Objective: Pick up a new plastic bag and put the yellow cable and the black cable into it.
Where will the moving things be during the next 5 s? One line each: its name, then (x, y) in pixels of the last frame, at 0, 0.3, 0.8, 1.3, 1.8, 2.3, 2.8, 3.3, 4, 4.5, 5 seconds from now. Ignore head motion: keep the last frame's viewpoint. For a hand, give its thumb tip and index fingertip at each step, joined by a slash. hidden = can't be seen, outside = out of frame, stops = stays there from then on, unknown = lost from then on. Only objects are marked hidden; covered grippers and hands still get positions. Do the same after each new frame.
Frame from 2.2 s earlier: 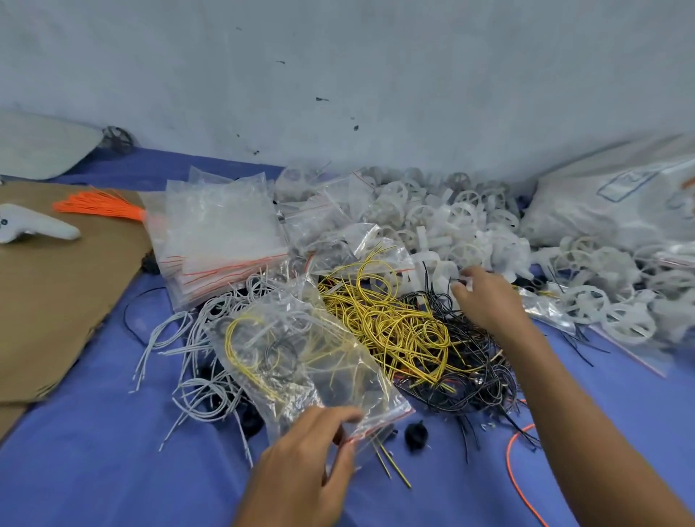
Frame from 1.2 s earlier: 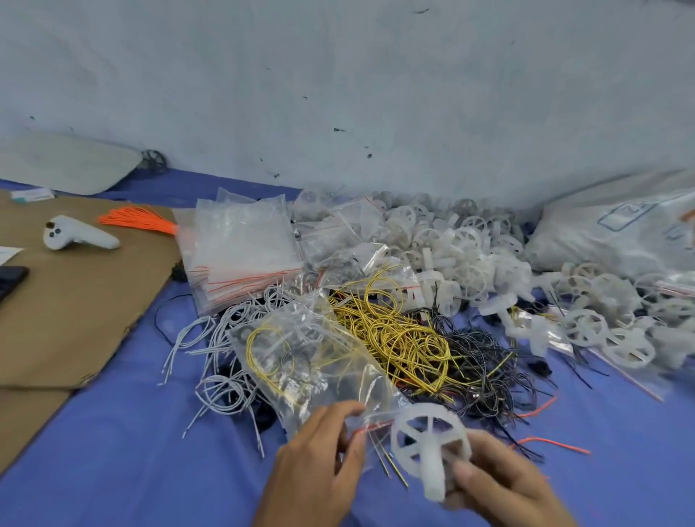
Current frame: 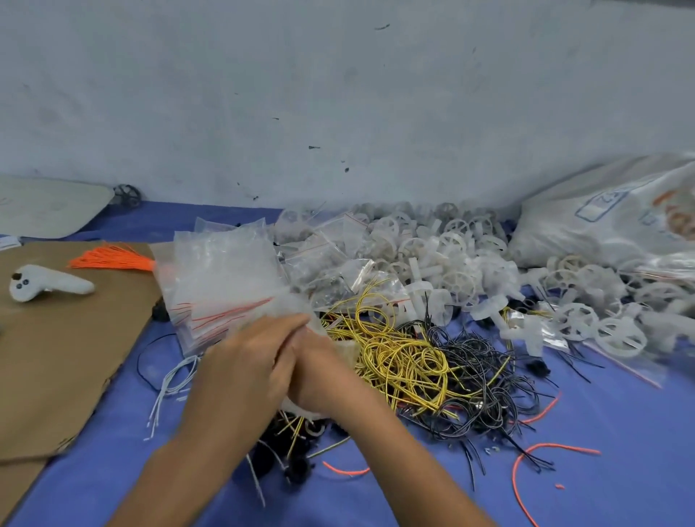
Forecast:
clear zip bag with red seal: (299, 326) (312, 350) (335, 347) (328, 335) (272, 329) (270, 347) (299, 352) (293, 333) (300, 362) (303, 335) (286, 275)
white plastic wheel: (491, 310) (491, 310) (484, 305) (384, 376) (315, 402) hidden hidden hidden hidden hidden hidden
small clear packet of metal parts: (313, 259) (313, 259) (313, 259) (313, 259) (313, 259) (313, 259) (386, 239) (328, 374) (309, 375) (306, 339) (303, 298)
left hand: (294, 338)/(304, 318) (308, 347)/(312, 329) (334, 351)/(337, 326) (340, 336)/(334, 334) (331, 343)/(326, 337) (315, 349)/(312, 348) (315, 330)/(309, 328) (332, 344)/(330, 339) (275, 448)/(278, 423) (274, 350)/(271, 348) (236, 195)/(238, 184)
right hand: (285, 363)/(275, 346) (423, 342)/(410, 337) (492, 301)/(483, 299) (404, 407)/(400, 405) (318, 392)/(298, 363) (358, 269)/(328, 256) (413, 237)/(417, 241) (325, 385)/(308, 361) (364, 410)/(354, 406) (371, 315)/(369, 316) (368, 255)/(364, 253)

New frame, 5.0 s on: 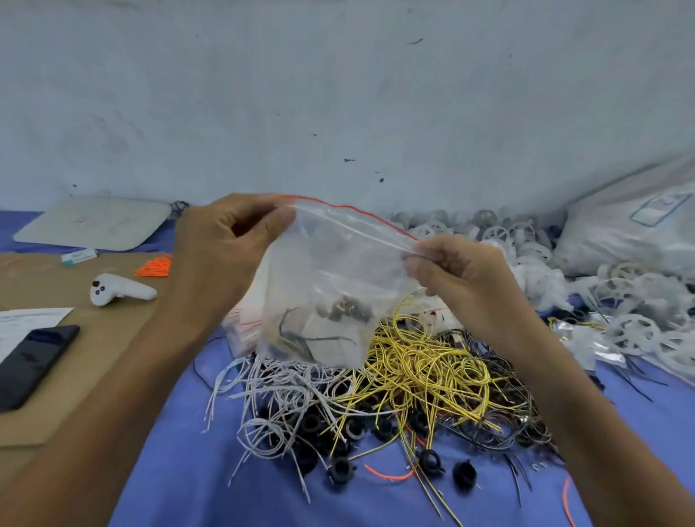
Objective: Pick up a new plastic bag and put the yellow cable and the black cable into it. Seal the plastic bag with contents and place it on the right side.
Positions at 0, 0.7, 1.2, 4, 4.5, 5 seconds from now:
clear zip bag with red seal: (331, 283) (403, 397) (396, 403) outside stops
left hand: (288, 210)/(289, 200) (348, 337)/(350, 332) (341, 339)/(345, 335) unknown
right hand: (408, 264)/(404, 261) (387, 323)/(382, 299) (354, 338)/(358, 335) unknown

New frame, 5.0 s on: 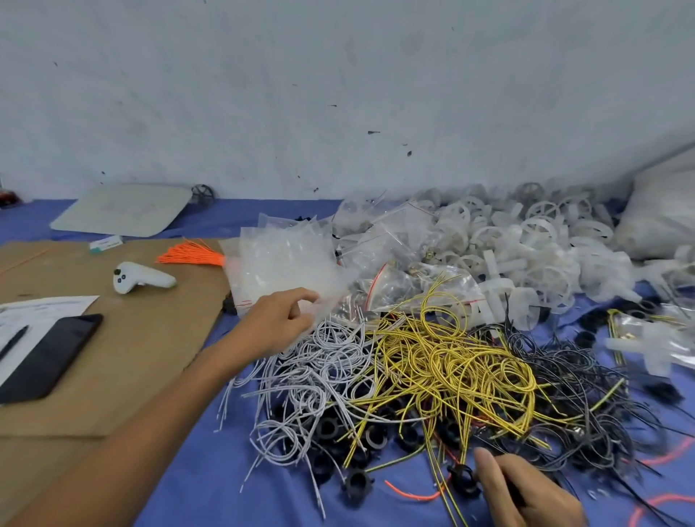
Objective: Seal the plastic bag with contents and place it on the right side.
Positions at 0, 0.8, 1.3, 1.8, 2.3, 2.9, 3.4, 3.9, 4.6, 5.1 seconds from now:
clear zip bag: (293, 272) (370, 377) (340, 366) (303, 353) (303, 369) (311, 356) (346, 347) (352, 353) (355, 343) (354, 345)
coiled yellow cable: hidden (444, 315) (444, 315) (444, 315) (436, 298) (482, 266) (585, 319) (582, 365) (543, 368) (463, 468)
left hand: (310, 313)/(320, 300) (404, 437)/(419, 400) unknown
right hand: (479, 425)/(477, 465) (421, 458)/(416, 427) unknown

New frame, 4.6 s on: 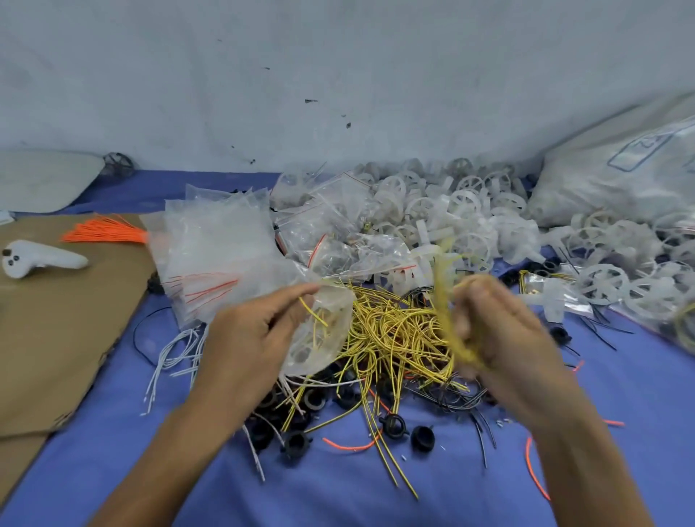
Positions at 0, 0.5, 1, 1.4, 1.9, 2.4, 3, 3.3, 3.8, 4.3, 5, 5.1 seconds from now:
clear zip bag: (288, 310) (287, 312) (284, 328) (280, 330) (292, 338) (294, 340) (284, 343) (282, 345) (276, 348) (283, 352) (293, 350) (295, 351)
coiled yellow cable: (454, 315) (384, 409) (293, 334) (282, 330) (305, 354) (313, 354) (302, 357) (294, 367) (250, 339) (260, 342) (274, 345) (277, 347)
looped yellow cable: hidden hidden hidden hidden hidden (394, 326) (397, 292) (402, 215) (212, 181) (150, 343) stops
coiled black cable: hidden hidden hidden hidden hidden hidden hidden hidden hidden (462, 309) (496, 216) (482, 228)
left hand: (315, 300)/(327, 284) (320, 314)/(326, 281) (304, 367)/(321, 329) (292, 362)/(311, 318) (287, 343)/(295, 296) (281, 335)/(287, 294) (276, 337)/(283, 299) (276, 345)/(289, 310) (291, 363)/(309, 320) (296, 370)/(312, 333) (303, 369)/(321, 322) (305, 366)/(322, 321)
right hand: (468, 290)/(452, 306) (383, 366)/(376, 389) (299, 364)/(261, 359) (294, 384)/(279, 380) (463, 333)/(468, 313) (363, 344)/(372, 333) (412, 280)/(407, 288) (427, 209)/(414, 217) (218, 181)/(214, 183) (452, 304)/(459, 286) (523, 231)/(510, 244) (514, 232)/(506, 243)

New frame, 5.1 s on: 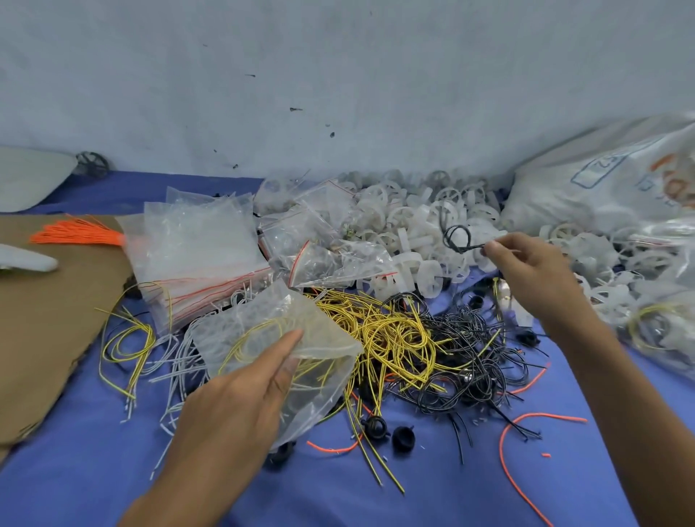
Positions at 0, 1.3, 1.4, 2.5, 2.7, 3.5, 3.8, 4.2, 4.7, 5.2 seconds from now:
clear zip bag: (282, 353) (305, 331) (292, 327) (127, 275) (147, 268) (268, 358) (251, 338) (257, 333) (266, 338) (272, 335)
coiled yellow cable: (266, 348) hidden hidden hidden hidden (226, 354) (208, 336) (209, 324) (218, 325) (224, 328)
coiled black cable: (459, 237) hidden hidden (116, 328) (136, 320) (262, 347) hidden hidden hidden hidden
coiled white cable: hidden hidden hidden (197, 392) (264, 320) (276, 345) (255, 332) (223, 311) (231, 310) (237, 312)
left hand: (293, 367)/(309, 324) (270, 322)/(287, 280) (266, 290)/(283, 263) (17, 170)/(59, 167) (50, 168)/(86, 161) (324, 429)/(337, 356) (287, 376)/(306, 330) (271, 325)/(284, 296) (275, 347)/(289, 304) (290, 344)/(302, 308)
right hand: (488, 241)/(481, 251) (282, 368)/(285, 356) (267, 364)/(268, 366) (184, 378)/(195, 376) (265, 320)/(267, 324) (293, 390)/(276, 375) unknown

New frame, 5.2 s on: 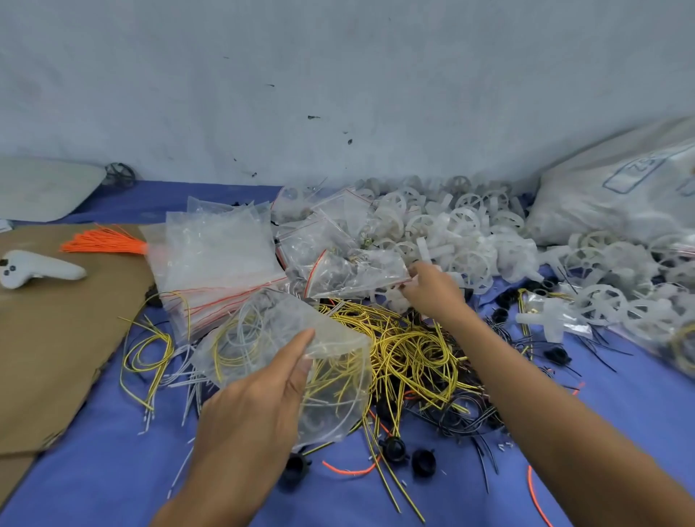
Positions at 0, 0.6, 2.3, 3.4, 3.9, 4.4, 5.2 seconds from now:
clear zip bag: (288, 353) (291, 358) (260, 349) (277, 361) (260, 361) (271, 356) (293, 351)
coiled yellow cable: (239, 346) (232, 348) (211, 360) (212, 346) (210, 360) (218, 337) hidden
pair of white plastic wheels: (407, 293) (452, 329) (269, 329) (249, 323) (249, 350) (245, 338) (273, 408)
small clear packet of metal parts: (375, 272) (375, 272) (375, 272) (400, 233) (331, 376) (301, 355) (296, 370)
left hand: (306, 365)/(318, 324) (312, 344)/(320, 310) (313, 348)/(324, 296) (293, 348)/(310, 300) (335, 369)/(335, 323) (313, 422)/(306, 352) (204, 269)/(199, 263)
right hand: (406, 285)/(408, 274) (445, 318)/(419, 305) (299, 365)/(291, 346) (436, 226)/(422, 230) (328, 405)/(303, 384) (357, 404)/(349, 396) (391, 254)/(378, 257)

